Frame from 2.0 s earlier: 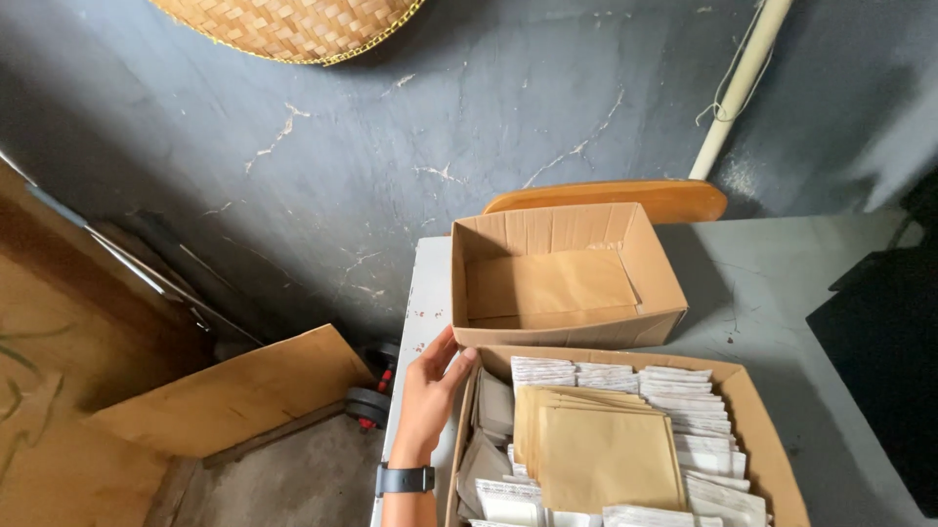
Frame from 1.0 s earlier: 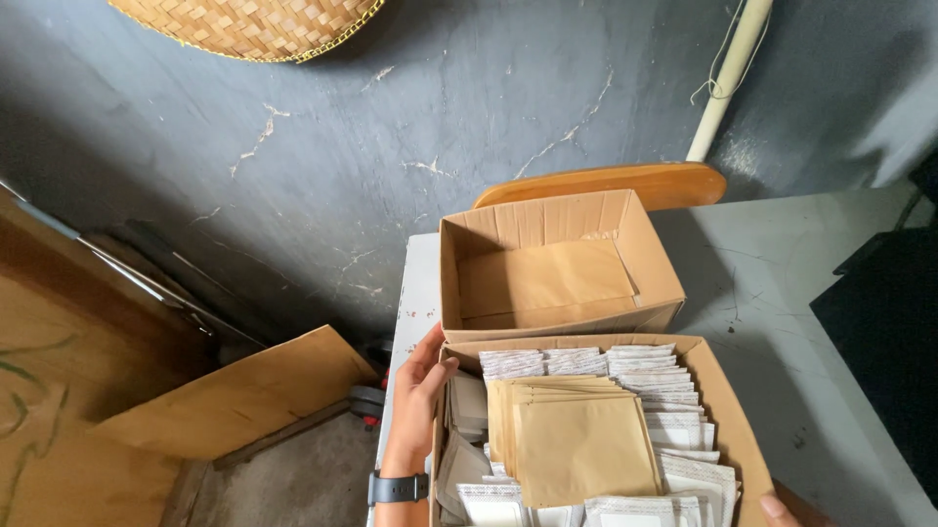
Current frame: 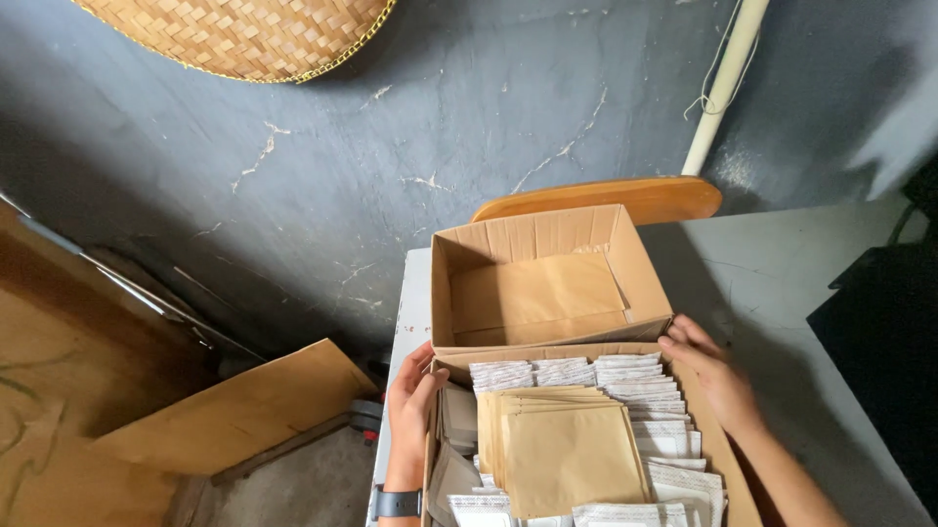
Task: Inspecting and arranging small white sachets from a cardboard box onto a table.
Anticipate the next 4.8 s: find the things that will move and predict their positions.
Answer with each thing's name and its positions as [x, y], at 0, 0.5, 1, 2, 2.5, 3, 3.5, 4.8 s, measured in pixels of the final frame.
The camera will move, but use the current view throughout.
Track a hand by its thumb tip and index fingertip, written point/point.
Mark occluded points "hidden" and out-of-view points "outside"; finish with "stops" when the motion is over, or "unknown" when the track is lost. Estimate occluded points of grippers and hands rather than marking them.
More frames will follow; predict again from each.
empty cardboard box: [545, 284] [530, 274] [523, 264] [523, 262] [523, 262] [535, 256] [655, 242] [704, 257]
cardboard box of white sachets: [579, 449] [562, 434] [551, 422] [551, 422] [543, 422] [544, 422] [545, 424] [518, 410]
left hand: [443, 372]/[442, 343] [429, 356]/[423, 331] [424, 342]/[426, 320] [423, 345]/[424, 323] [422, 346]/[418, 324] [420, 345]/[430, 329] [421, 346]/[432, 332] [387, 351]/[393, 345]
right hand: [669, 345]/[676, 317] [647, 325]/[643, 315] [636, 309]/[635, 298] [637, 311]/[636, 298] [631, 309]/[634, 296] [654, 302]/[633, 294] [663, 322]/[682, 330] [653, 343]/[666, 356]

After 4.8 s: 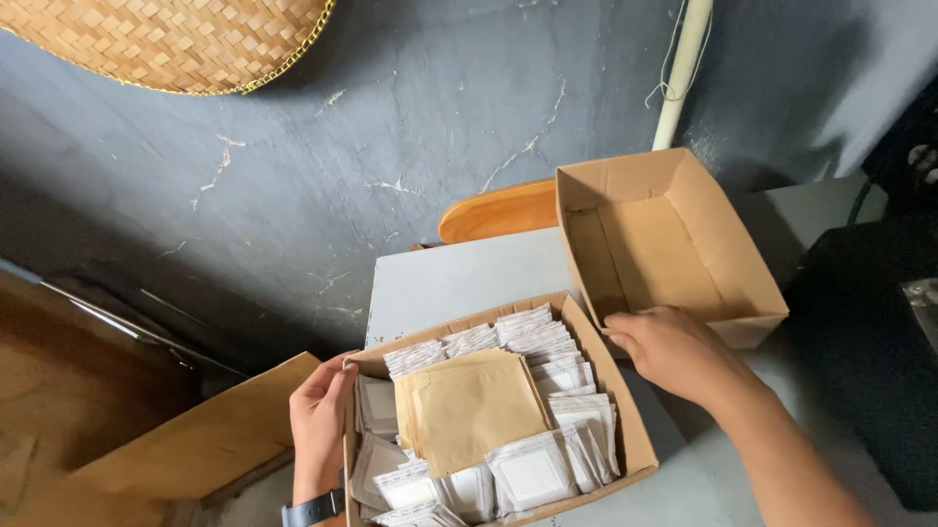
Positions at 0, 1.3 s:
empty cardboard box: [663, 249] [675, 269]
right hand: [621, 339]/[634, 351] [524, 401]/[524, 346]

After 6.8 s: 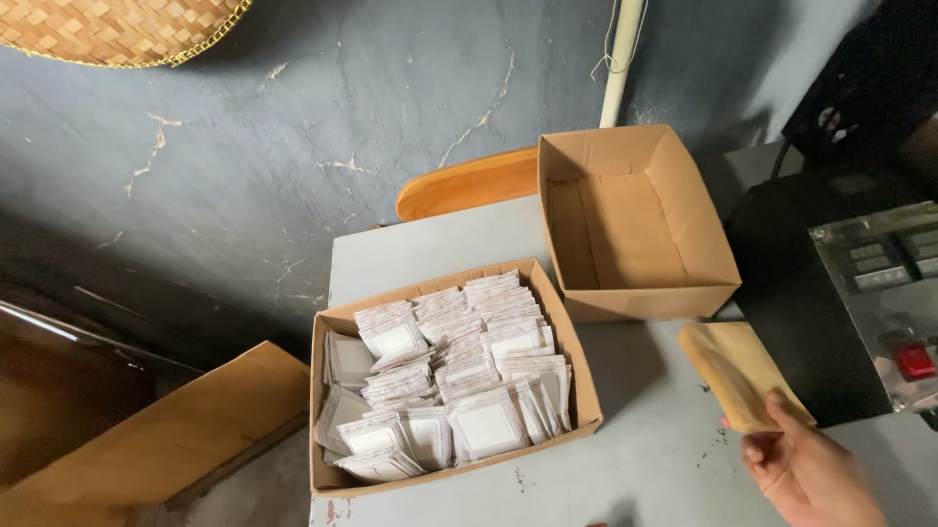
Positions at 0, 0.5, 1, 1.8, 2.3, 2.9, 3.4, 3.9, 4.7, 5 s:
cardboard box of white sachets: [450, 379] [450, 379] [450, 379] [455, 325] [454, 278] [452, 272] stops
small bunch of white sachets: hidden hidden hidden hidden hidden hidden [469, 265] [516, 367] [527, 360] [543, 365]
right hand: [769, 395]/[755, 395] [796, 436]/[757, 425] unknown

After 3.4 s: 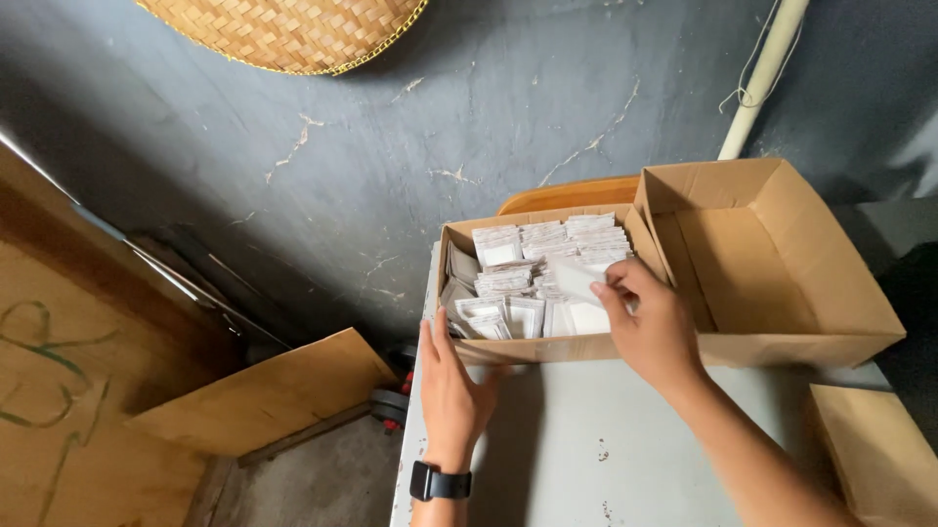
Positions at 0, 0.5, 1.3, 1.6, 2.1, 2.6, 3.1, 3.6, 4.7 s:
small bunch of white sachets: [582, 281] [618, 390] [627, 385] [644, 394] [635, 395] [628, 414] [625, 409] [630, 402] [604, 419]
left hand: [508, 362]/[444, 312] [601, 411]/[597, 407] [612, 416]/[609, 421] [620, 420]/[616, 424] [600, 403]/[600, 409] [598, 403]/[595, 410] [598, 402]/[597, 408] [604, 404]/[597, 415] [593, 400]/[592, 403]
right hand: [599, 289]/[609, 290] [633, 417]/[633, 404] [640, 425]/[627, 426] [647, 421]/[631, 412] [642, 424]/[629, 408] [636, 425]/[621, 414] [638, 419]/[620, 409] [653, 409]/[630, 408] [613, 443]/[601, 452]

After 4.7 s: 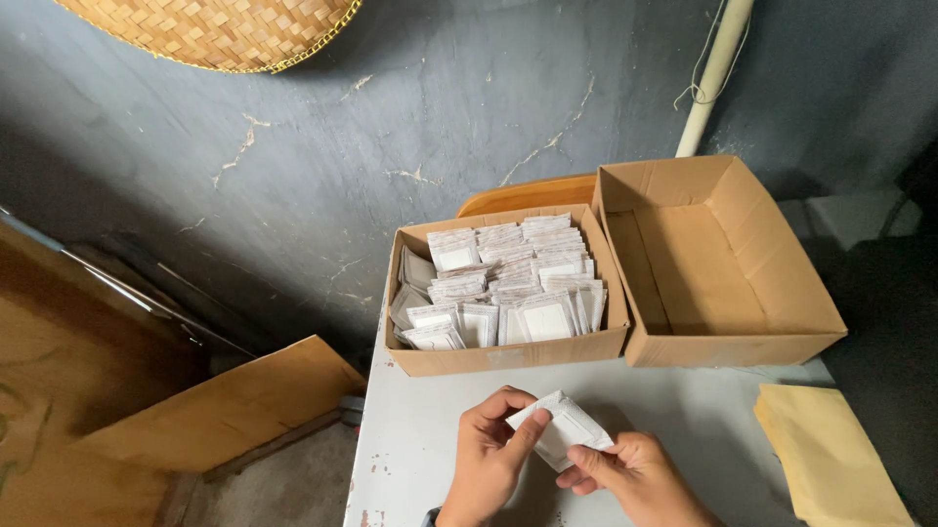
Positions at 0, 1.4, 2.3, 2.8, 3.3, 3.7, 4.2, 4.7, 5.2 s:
small bunch of white sachets: [561, 429] [570, 416] [473, 427] [432, 417] [406, 421] [405, 424] [398, 435] stops
small bunch of white sachets: [432, 338] [432, 338] [432, 338] [432, 338] [432, 338] [432, 338] [439, 329] [534, 385] [585, 430]
left hand: [546, 412]/[546, 415] [550, 416]/[551, 413] [466, 420]/[437, 397] [443, 429]/[421, 422] [420, 428]/[391, 409] [421, 410]/[381, 390] [435, 329]/[438, 326] [499, 362]/[503, 372] [586, 438]/[576, 425]
right hand: [572, 452]/[561, 462] [589, 432]/[573, 427] [583, 445]/[576, 417] [576, 456]/[569, 431] [573, 459]/[566, 437] [570, 463]/[565, 440] [572, 463]/[567, 442] [580, 454]/[569, 418] [618, 410]/[608, 409]

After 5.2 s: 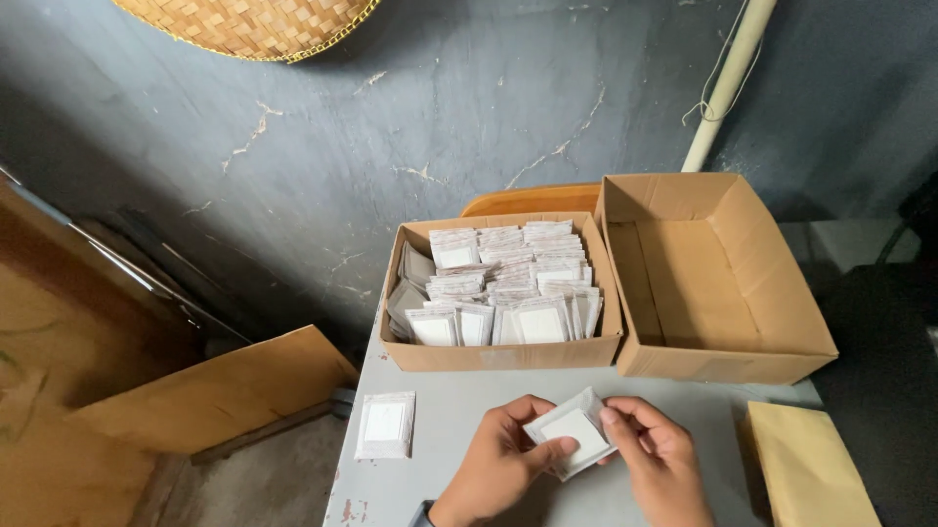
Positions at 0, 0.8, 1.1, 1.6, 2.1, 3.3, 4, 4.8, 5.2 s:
small bunch of white sachets: [572, 433] [572, 429] [576, 428] [567, 449] [565, 441] [554, 407] [573, 397] [574, 425] [581, 417]
left hand: [572, 440]/[563, 427] [547, 410]/[549, 402] [549, 410]/[545, 412] [561, 420]/[557, 424] [556, 416]/[562, 418] [570, 428]/[556, 407] [559, 417]/[563, 434] [545, 404]/[539, 435] [543, 405]/[542, 418]
right hand: [606, 416]/[596, 414] [583, 434]/[572, 413] [590, 428]/[580, 422] [574, 444]/[575, 445] [585, 432]/[578, 448] [594, 421]/[591, 437] [597, 423]/[590, 446] [588, 431]/[579, 441] [595, 423]/[588, 442]

